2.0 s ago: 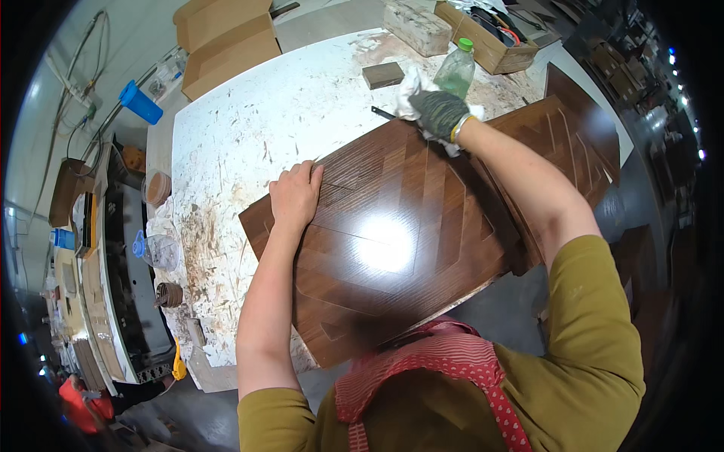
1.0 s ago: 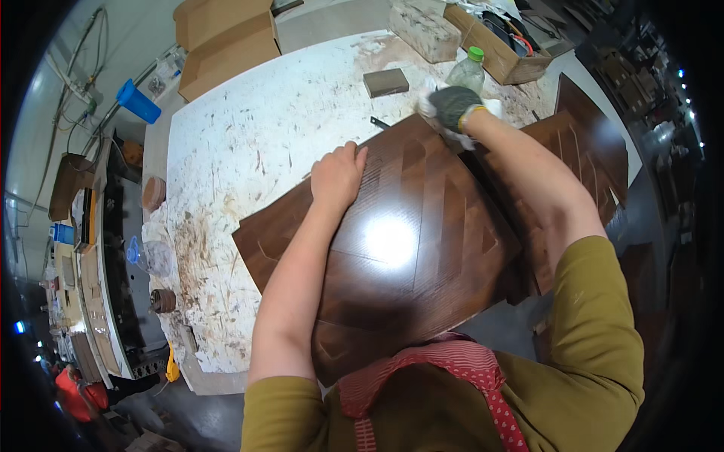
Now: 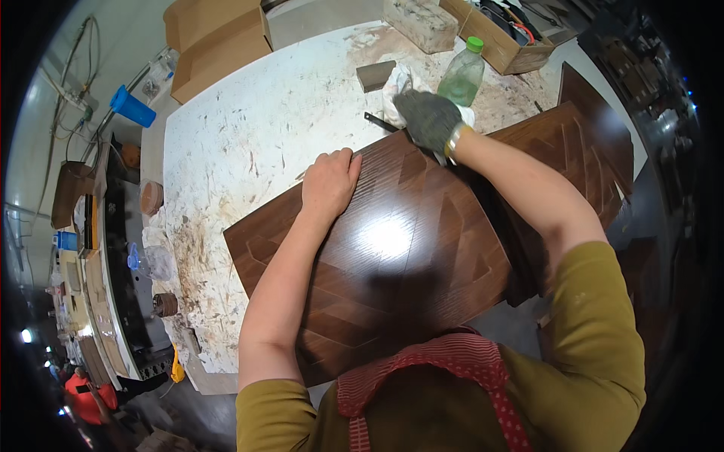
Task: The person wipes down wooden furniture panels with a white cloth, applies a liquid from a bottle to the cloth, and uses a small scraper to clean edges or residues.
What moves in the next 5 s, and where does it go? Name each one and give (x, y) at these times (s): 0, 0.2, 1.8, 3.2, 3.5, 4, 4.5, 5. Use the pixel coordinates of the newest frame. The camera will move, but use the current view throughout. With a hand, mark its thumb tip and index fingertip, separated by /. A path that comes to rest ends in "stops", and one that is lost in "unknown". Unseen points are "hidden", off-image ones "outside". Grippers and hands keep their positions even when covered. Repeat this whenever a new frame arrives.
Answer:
stained white cloth: (409, 99) (458, 105) (416, 127) (413, 255) (426, 245) (437, 247) (404, 253) (399, 252)
small pale gray sanding pad: (191, 340) (191, 340) (191, 340) (191, 340) (191, 340) (197, 331) (301, 192) (456, 144)
left hand: (362, 159)/(349, 164) (363, 157)/(350, 163) (360, 152)/(350, 159) (391, 125)/(395, 117) (260, 218)/(256, 211) (195, 323)/(189, 326) (293, 199)/(284, 178) (430, 143)/(436, 129)
right hand: (411, 120)/(403, 108) (436, 94)/(434, 100) (403, 155)/(398, 151) (419, 276)/(422, 251) (439, 254)/(440, 229) (441, 254)/(440, 233) (410, 281)/(414, 249) (401, 288)/(398, 258)

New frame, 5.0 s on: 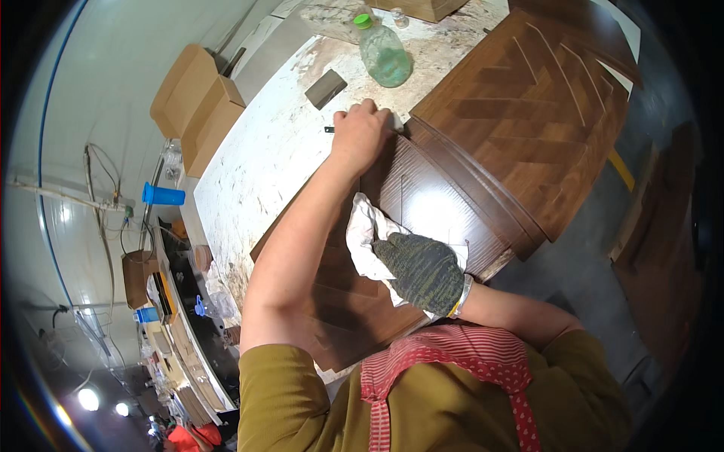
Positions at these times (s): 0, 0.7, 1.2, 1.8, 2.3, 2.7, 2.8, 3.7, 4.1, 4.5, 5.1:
stained white cloth: (373, 243) (371, 243) (368, 245) (394, 239) (292, 206) (286, 234) (286, 253) (298, 312) (320, 276) (406, 252) (419, 333)
grooved brown wooden panel: (385, 232) (391, 233) (385, 234) (362, 248) (376, 242) (377, 237) (373, 239) (377, 233) (374, 237) (355, 258) (368, 252)
small pale gray sanding pad: (394, 121) (403, 126) (303, 126) (257, 343) stops
left hand: (379, 130)/(379, 114) (394, 140)/(390, 121) (305, 137)/(295, 124) (261, 341)/(250, 338) (286, 274)/(273, 264) (287, 273)/(274, 265) (288, 272)/(274, 262) (292, 264)/(281, 251) (285, 273)/(277, 260) (306, 281)/(278, 262) (357, 286)/(334, 261)
right hand: (388, 275)/(374, 249) (387, 273)/(377, 252) (387, 275)/(375, 247) (406, 250)/(400, 225) (298, 210)/(296, 197) (311, 249)/(310, 245) (319, 259)/(315, 253) (309, 326)/(295, 315) (344, 301)/(334, 280) (399, 248)/(398, 231) (413, 332)/(414, 316)

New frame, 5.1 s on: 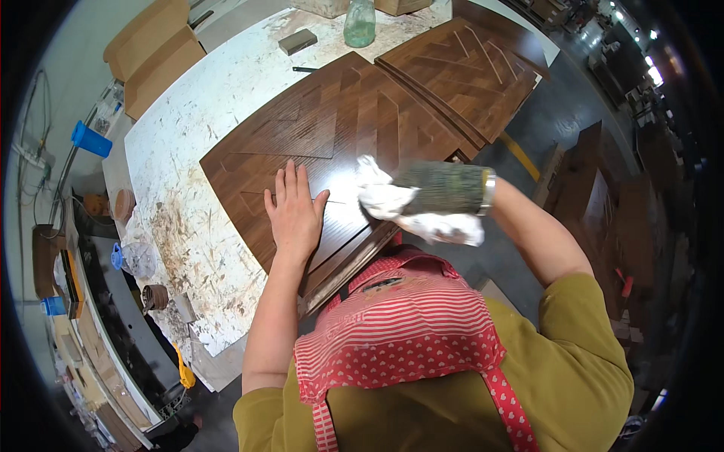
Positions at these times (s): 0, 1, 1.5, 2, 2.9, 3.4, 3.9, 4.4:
stained white cloth: (405, 210) (451, 220) (522, 198) (482, 206) (475, 190) (512, 192) (513, 220) (433, 239)
left hand: (322, 192)/(299, 167) (423, 168)/(438, 172) (502, 283)/(521, 255) (466, 177)/(465, 183) (445, 270)/(458, 260) (463, 203)/(465, 189) (466, 159)/(475, 167) (466, 177)/(458, 194)
right hand: (405, 200)/(393, 201) (497, 192)/(476, 171) (550, 170)/(535, 156) (515, 211)/(502, 188) (541, 188)/(549, 169) (524, 196)/(544, 165) (575, 226)/(581, 200) (468, 258)/(448, 238)

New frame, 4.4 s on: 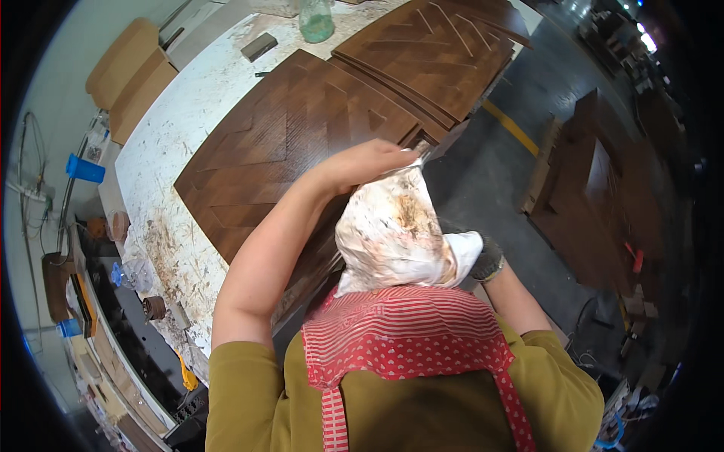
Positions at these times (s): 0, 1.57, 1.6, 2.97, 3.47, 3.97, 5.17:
stained white cloth: (396, 232) (435, 105) (436, 105) (432, 147) (441, 148) (431, 158) (427, 128)
left hand: (421, 162)/(416, 181) (371, 188)/(346, 146) (371, 188)/(346, 146) (371, 185)/(346, 146) (378, 151)/(369, 127) (402, 125)/(402, 124) (377, 184)/(353, 146)
right hand: (441, 248)/(418, 228) (396, 119)/(381, 123) (396, 119)/(382, 124) (394, 123)/(392, 115) (448, 100)/(428, 94) (462, 110)/(435, 91) (405, 100)/(403, 93)

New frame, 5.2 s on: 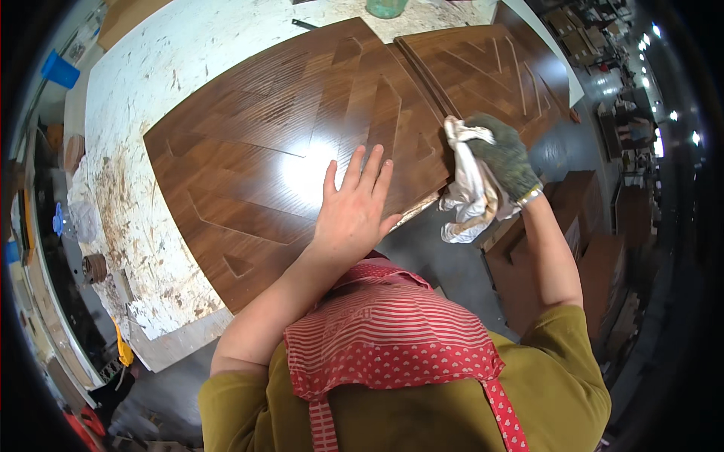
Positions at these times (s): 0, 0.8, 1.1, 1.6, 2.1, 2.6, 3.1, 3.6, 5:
stained white cloth: (473, 183) (483, 183) (464, 203) (471, 181) (464, 213) (440, 215) (414, 219) (468, 272) (389, 284)
grooved brown wooden panel: (303, 153) (303, 154) (303, 154) (306, 152) (305, 155) (304, 155) (311, 154) (307, 148) (352, 110)
right hand: (467, 143)/(466, 132) (484, 128)/(482, 117) (459, 186)/(451, 167) (460, 143)/(446, 129) (462, 187)/(452, 172) (441, 179)/(441, 161) (424, 203)/(422, 178) (476, 233)/(457, 208) (389, 245)/(374, 241)

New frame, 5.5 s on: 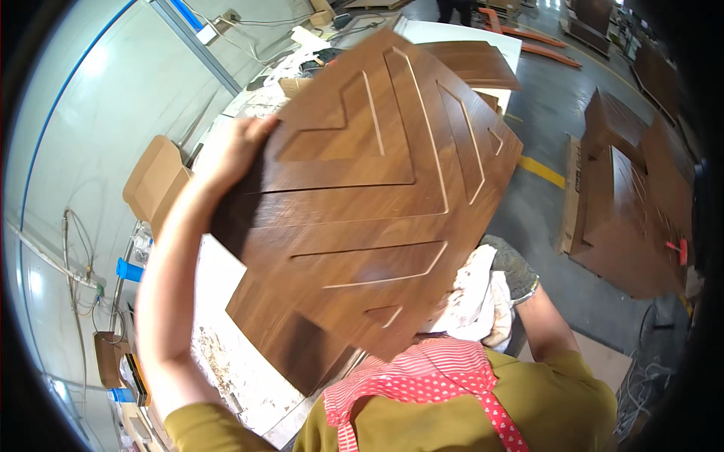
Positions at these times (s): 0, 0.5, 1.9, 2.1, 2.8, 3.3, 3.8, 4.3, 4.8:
stained white cloth: (477, 299) (514, 202) (498, 195) (500, 198) (452, 121) (479, 118) (471, 136) (465, 152) (462, 170)
grooved brown wooden panel: (373, 198) (429, 150) (426, 160) (428, 155) (420, 176) (418, 169) stops
left hand: (275, 118)/(266, 137) (361, 125)/(350, 140) (387, 117)/(386, 118) (338, 117)/(339, 119) (390, 125)/(371, 116) stops
right hand: (476, 266)/(462, 255) (503, 182)/(494, 174) (493, 180)/(479, 155) (493, 181)/(480, 158) (416, 158)/(407, 153) (451, 143)/(448, 139) (466, 143)/(460, 141) (467, 169)/(458, 165) (442, 206)/(439, 202)

